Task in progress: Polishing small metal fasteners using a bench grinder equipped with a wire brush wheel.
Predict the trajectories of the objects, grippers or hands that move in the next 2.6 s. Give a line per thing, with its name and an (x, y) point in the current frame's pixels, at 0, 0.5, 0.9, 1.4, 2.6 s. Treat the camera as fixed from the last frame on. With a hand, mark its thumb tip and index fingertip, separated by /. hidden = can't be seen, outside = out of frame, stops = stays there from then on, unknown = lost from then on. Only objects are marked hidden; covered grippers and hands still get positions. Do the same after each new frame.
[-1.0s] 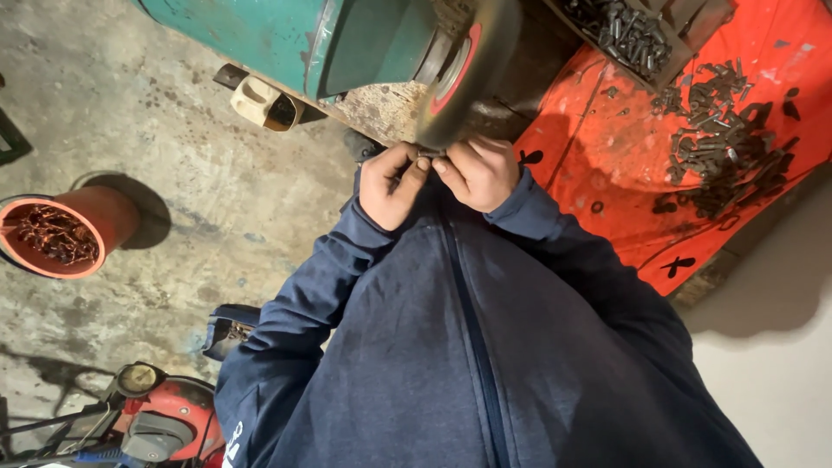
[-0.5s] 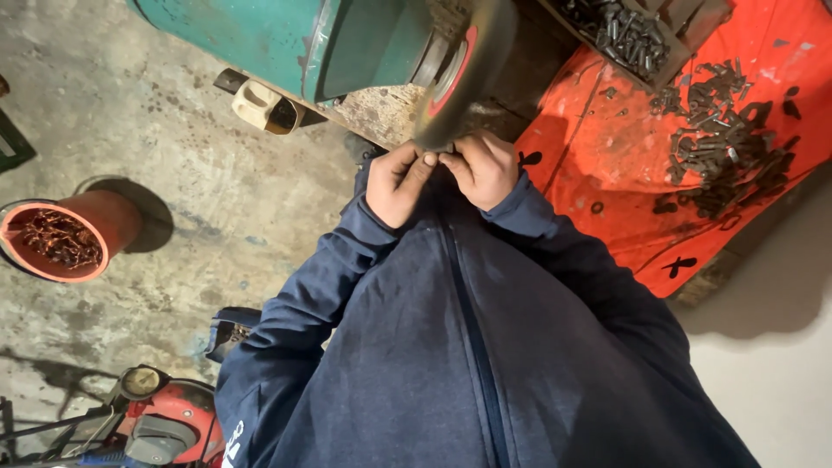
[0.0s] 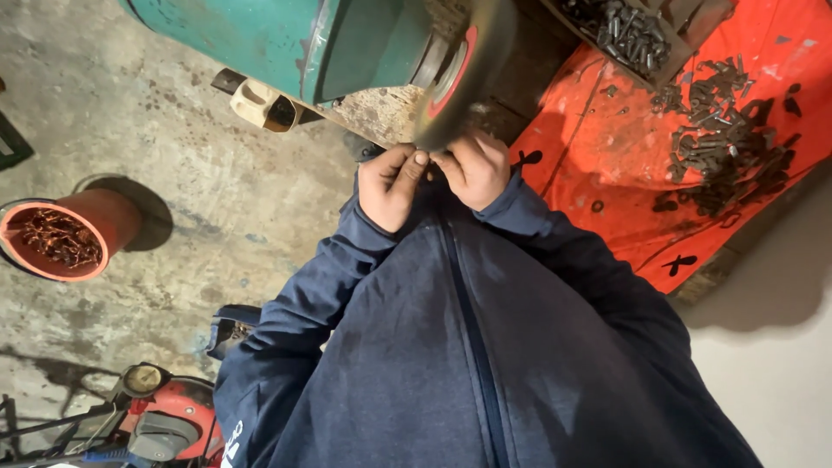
small metal fastener: (428, 151) (428, 150) (439, 150) (419, 149) (428, 170)
left hand: (423, 154)/(427, 169) (422, 154)/(426, 165) (432, 155)/(435, 171) (415, 156)/(422, 163) (420, 187)/(422, 168)
right hand: (431, 148)/(436, 138) (429, 149)/(434, 140) (444, 147)/(449, 143) (428, 148)/(430, 139) (429, 182)/(435, 169)

